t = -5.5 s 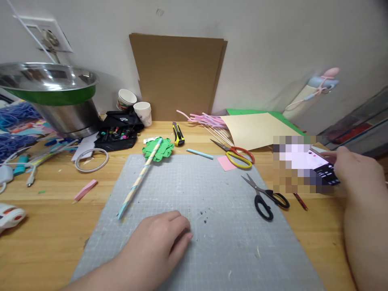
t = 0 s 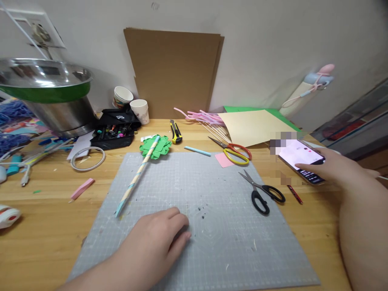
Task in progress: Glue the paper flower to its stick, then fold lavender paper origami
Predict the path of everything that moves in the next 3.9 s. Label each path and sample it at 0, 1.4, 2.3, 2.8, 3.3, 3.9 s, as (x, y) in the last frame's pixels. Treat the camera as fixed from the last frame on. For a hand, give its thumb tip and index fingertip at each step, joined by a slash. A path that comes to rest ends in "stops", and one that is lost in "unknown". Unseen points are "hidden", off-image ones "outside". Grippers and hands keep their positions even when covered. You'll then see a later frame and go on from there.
right hand: (292, 161)/(309, 150) (304, 150)/(311, 150) (299, 157)/(311, 152) (336, 143)/(322, 152) (305, 154)/(310, 149) (304, 155)/(310, 150)

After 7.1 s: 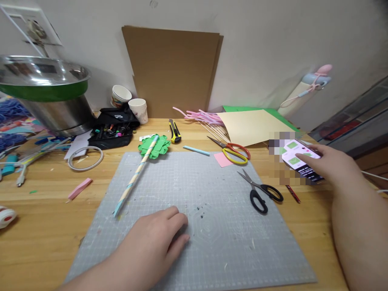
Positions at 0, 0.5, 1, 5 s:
left hand: (185, 235)/(184, 237) (184, 234)/(184, 237) (173, 231)/(192, 235) (140, 174)/(135, 179)
right hand: (298, 153)/(306, 148) (316, 145)/(310, 149) unknown

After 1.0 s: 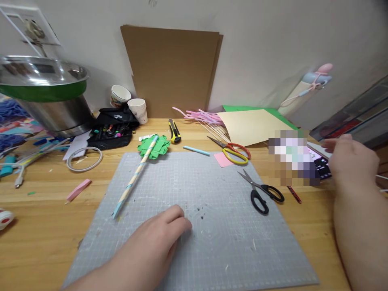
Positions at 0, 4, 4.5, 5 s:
green paper flower on a striped stick: (141, 166) (140, 167) (128, 163) (131, 159)
left hand: (174, 233)/(193, 237) (140, 175)/(135, 180) (127, 169)/(124, 174) (139, 171)/(137, 166)

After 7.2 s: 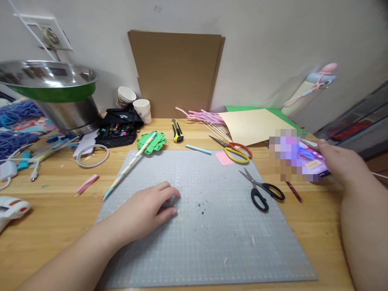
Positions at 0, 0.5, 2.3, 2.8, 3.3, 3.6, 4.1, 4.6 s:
right hand: (316, 143)/(312, 152) (312, 144)/(313, 151) (303, 153)/(306, 152) (338, 141)/(322, 147) (387, 139)/(334, 146) outside/(346, 144) (387, 139)/(341, 143) (336, 146)/(332, 147)

